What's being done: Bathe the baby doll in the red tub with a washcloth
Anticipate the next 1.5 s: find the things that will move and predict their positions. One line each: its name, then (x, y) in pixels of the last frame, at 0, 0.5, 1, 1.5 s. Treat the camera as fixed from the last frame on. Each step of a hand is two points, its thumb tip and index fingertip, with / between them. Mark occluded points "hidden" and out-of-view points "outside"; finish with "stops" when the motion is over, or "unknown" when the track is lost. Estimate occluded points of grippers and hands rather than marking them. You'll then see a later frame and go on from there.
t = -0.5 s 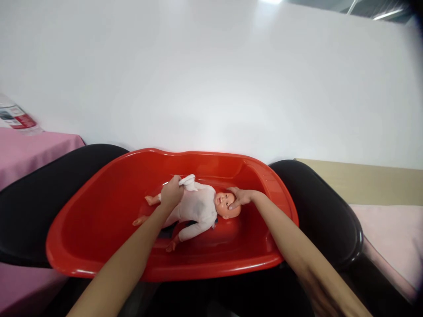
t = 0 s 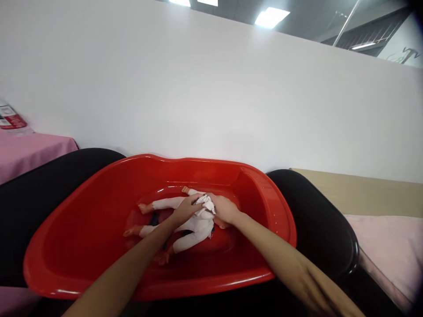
baby doll in white outfit: (193, 217) (189, 211) (189, 207) (189, 206)
white washcloth: (206, 205) (211, 200) (205, 216) (203, 224)
left hand: (205, 203)/(209, 201) (205, 244)/(218, 217) (207, 233)/(219, 213) (206, 230)/(216, 217)
right hand: (207, 210)/(204, 202) (216, 202)/(211, 199) (210, 213)/(208, 214) (210, 227)/(209, 224)

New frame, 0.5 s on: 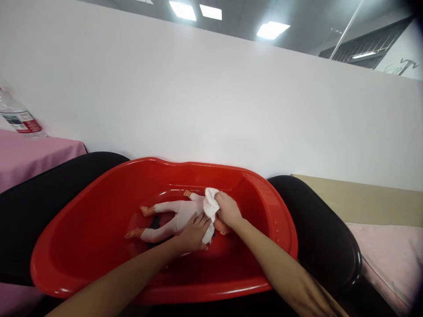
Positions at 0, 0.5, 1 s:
white washcloth: (211, 205) (205, 221) (203, 230)
left hand: (204, 250)/(217, 222) (207, 238)/(219, 218) (205, 235)/(215, 222)
right hand: (216, 206)/(211, 204) (209, 218)/(208, 219) (210, 232)/(209, 230)

